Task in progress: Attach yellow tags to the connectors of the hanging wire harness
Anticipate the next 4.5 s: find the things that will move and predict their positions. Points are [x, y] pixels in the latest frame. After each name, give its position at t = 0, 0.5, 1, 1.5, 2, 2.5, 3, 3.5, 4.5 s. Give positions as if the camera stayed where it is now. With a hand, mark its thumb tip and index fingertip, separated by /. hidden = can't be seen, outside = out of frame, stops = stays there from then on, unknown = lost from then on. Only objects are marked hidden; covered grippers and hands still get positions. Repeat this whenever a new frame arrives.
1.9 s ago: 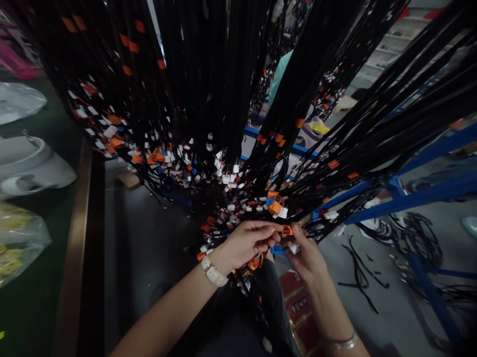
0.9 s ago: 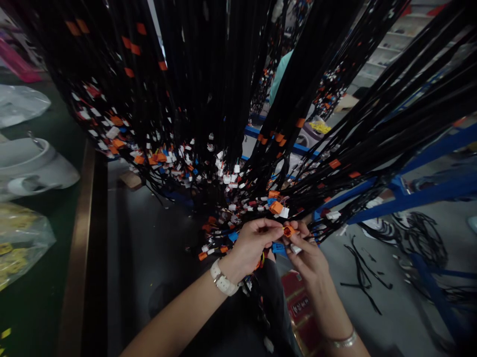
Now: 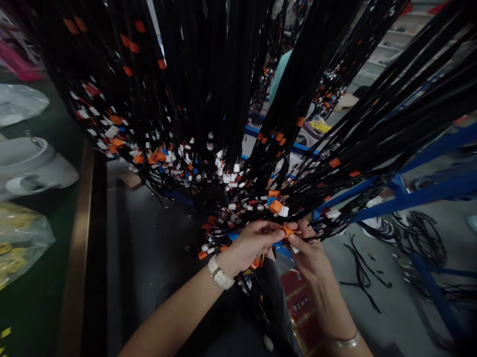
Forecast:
white wire connector: [294, 248] [294, 248] [294, 248] [294, 248] [294, 248] [294, 248] [306, 253] [305, 250] [302, 243]
left hand: [289, 233]/[285, 233] [288, 236]/[286, 241] [290, 235]/[288, 242] [290, 235]/[290, 240] [281, 225]/[288, 238] [263, 240]/[266, 227] [267, 238]/[270, 225] [269, 231]/[277, 229] [273, 234]/[277, 229]
right hand: [290, 236]/[301, 234] [293, 236]/[301, 230] [292, 238]/[302, 233] [291, 238]/[303, 235] [306, 224]/[294, 217] [316, 230]/[292, 233] [312, 245]/[303, 231] [310, 245]/[304, 239] [307, 240]/[302, 235]

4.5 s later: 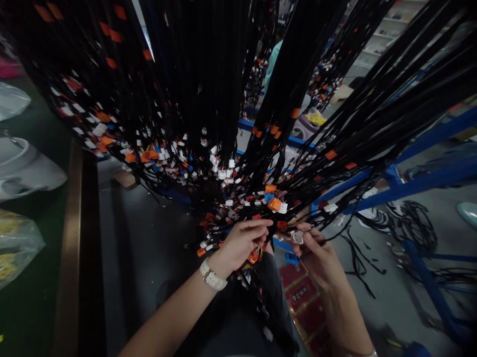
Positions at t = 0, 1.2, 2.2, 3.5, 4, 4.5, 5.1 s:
white wire connector: [297, 237] [300, 238] [303, 240] [304, 233] [291, 217] [296, 233] [296, 233]
blue wire connector: [291, 258] [291, 258] [291, 258] [291, 258] [283, 246] [288, 241] [285, 239]
left hand: [270, 229]/[273, 224] [297, 236]/[297, 237] [303, 244]/[300, 239] [281, 229]/[282, 247] [290, 256]/[286, 243] [261, 247]/[264, 228] [259, 245]/[261, 226]
right hand: [303, 233]/[298, 228] [302, 228]/[300, 239] [304, 229]/[299, 241] [304, 222]/[299, 228] [300, 227]/[297, 218] [293, 235]/[292, 223] [290, 235]/[293, 235]

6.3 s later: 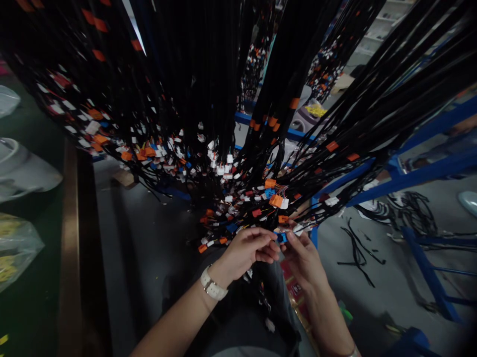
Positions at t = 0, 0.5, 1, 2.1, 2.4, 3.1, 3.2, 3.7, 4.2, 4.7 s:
left hand: [272, 237]/[277, 239] [280, 245]/[276, 243] [280, 245]/[278, 244] [281, 242]/[279, 241] [282, 242]/[280, 240] [286, 246]/[278, 235] [286, 245]/[278, 234] [287, 249]/[280, 232] [287, 252]/[278, 238] [275, 239]/[278, 234]
right hand: [288, 233]/[289, 227] [287, 234]/[289, 226] [287, 235]/[289, 225] [288, 238]/[292, 223] [287, 238]/[291, 227] [290, 239]/[294, 246] [290, 239]/[294, 245] [292, 243]/[295, 248] [293, 247]/[295, 245] [297, 242]/[290, 229]

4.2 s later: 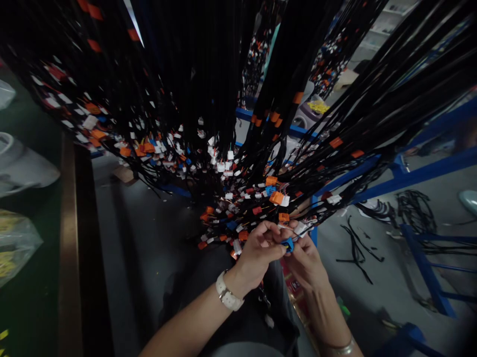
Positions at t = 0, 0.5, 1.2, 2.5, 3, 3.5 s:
white wire connector: [301, 229] [301, 229] [313, 239] hidden hidden hidden
blue wire connector: [288, 244] [287, 244] [308, 261] hidden hidden hidden
thick bundle of black wire harnesses: [362, 143] [362, 143] [362, 143] [356, 167] [380, 183] hidden
left hand: [288, 250]/[279, 236] [276, 238]/[279, 232] [236, 212]/[227, 234] [235, 218]/[228, 234] [235, 214]/[236, 216] [219, 207]/[220, 208]
right hand: [295, 245]/[296, 243] [299, 240]/[291, 227] [328, 236]/[306, 246] [326, 191]/[368, 172] [343, 210]/[392, 184] unknown

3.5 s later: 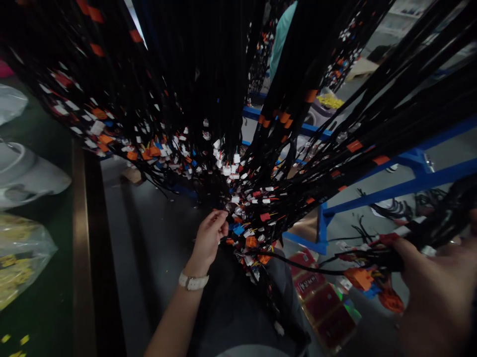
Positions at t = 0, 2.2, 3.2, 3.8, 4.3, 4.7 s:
thick bundle of black wire harnesses: hidden hidden outside outside outside [457, 86]
thin bundle of black wire harnesses: hidden outside outside [467, 64] outside outside
left hand: [226, 214]/[227, 214] outside/[456, 249] [447, 222]/[452, 201] [446, 136]/[422, 136] [433, 129]/[403, 135] [409, 175]/[387, 174]

